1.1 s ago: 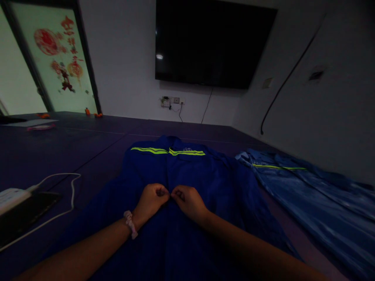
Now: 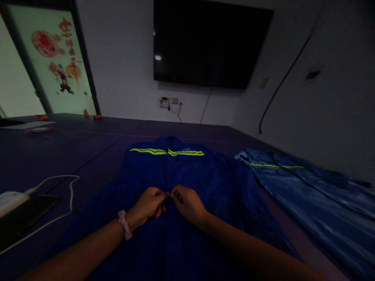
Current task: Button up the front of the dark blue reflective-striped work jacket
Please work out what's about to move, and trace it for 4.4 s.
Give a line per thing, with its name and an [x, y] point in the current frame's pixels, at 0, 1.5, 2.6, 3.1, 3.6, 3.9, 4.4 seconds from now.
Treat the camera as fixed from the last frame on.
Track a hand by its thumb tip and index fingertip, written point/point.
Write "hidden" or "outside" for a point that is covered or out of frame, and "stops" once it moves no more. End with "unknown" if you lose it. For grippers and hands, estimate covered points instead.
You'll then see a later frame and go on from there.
left hand: [169, 192]/[167, 207] [168, 194]/[168, 199] stops

